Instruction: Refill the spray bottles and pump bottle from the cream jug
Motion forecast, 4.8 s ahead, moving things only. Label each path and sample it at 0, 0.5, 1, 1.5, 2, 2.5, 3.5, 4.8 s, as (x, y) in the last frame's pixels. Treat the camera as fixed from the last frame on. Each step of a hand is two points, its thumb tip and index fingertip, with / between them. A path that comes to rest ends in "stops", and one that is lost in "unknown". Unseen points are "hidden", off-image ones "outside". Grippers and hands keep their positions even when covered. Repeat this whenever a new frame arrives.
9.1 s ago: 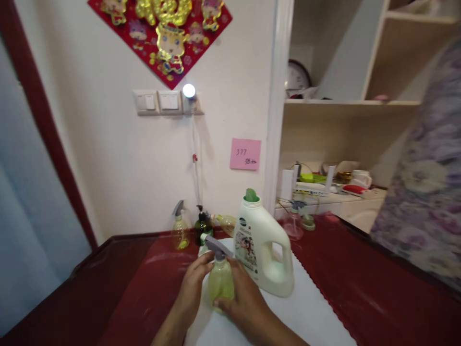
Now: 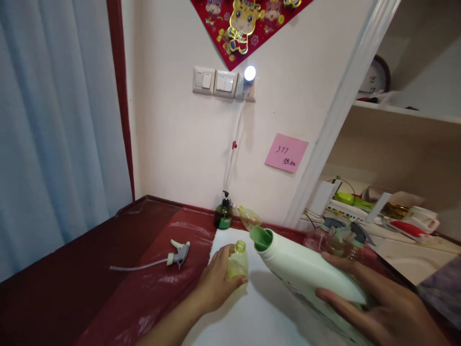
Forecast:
cream detergent jug: (317, 282) (322, 277) (327, 274) (328, 268) (328, 265) (328, 264) (328, 262) (331, 261)
right hand: (328, 290)/(325, 260) (318, 286)/(311, 260) (312, 281)/(304, 256) (316, 277)/(304, 256) (316, 275)/(303, 255) (315, 274)/(302, 254) (323, 276)/(306, 254) (332, 276)/(311, 254)

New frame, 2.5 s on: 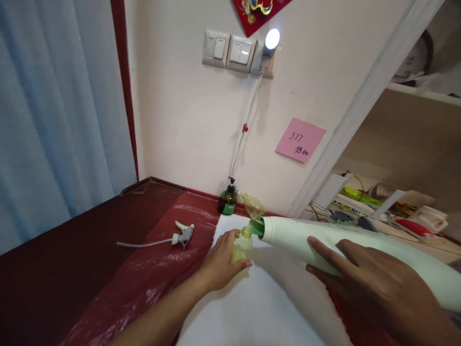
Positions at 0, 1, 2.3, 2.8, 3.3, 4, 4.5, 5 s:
cream detergent jug: (346, 255) (349, 253) (353, 252) (356, 252) stops
right hand: (327, 263)/(314, 243) (338, 266)/(320, 243) (350, 267)/(326, 244) (361, 268)/(330, 246) (360, 267)/(330, 245) (362, 268)/(330, 245) (363, 267)/(331, 244) (360, 270)/(330, 246)

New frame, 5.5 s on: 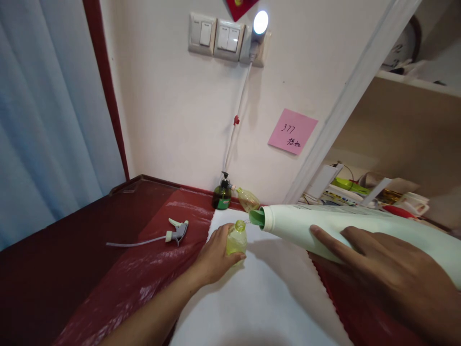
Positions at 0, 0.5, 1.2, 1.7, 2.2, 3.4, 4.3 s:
cream detergent jug: (349, 237) (346, 237) (311, 232) (286, 226) (294, 224) stops
grey and pale green spray head: (177, 231) (177, 231) (177, 231) (177, 231) (177, 231) (189, 179) (233, 175)
left hand: (241, 254)/(235, 227) (241, 255)/(235, 228) (241, 252)/(235, 227) (238, 247)/(231, 222) (240, 246)/(232, 219) (194, 191)/(190, 185) (245, 188)/(233, 179)
right hand: (349, 258)/(320, 235) (346, 255)/(317, 233) (310, 234)/(313, 215) (306, 217)/(309, 212) (288, 239)/(290, 223) (236, 236)/(236, 223) (234, 236)/(235, 222)

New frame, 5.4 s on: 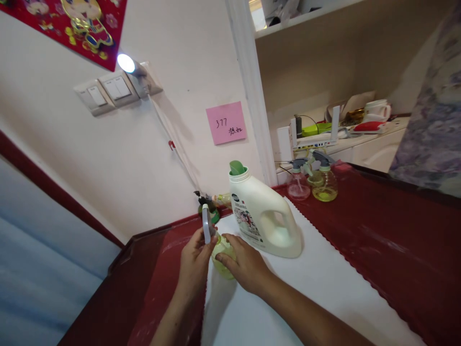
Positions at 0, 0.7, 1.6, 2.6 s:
yellow translucent bottle: (223, 259) (224, 259) (220, 267) (221, 266)
grey and pale green spray head: (207, 225) (211, 226) (206, 235) (208, 235)
left hand: (217, 233)/(216, 228) (218, 236)/(220, 227) (220, 243)/(213, 233) (214, 242)/(220, 236)
right hand: (218, 255)/(219, 238) (219, 254)/(220, 237) (209, 233)/(212, 231) (212, 231)/(212, 231)

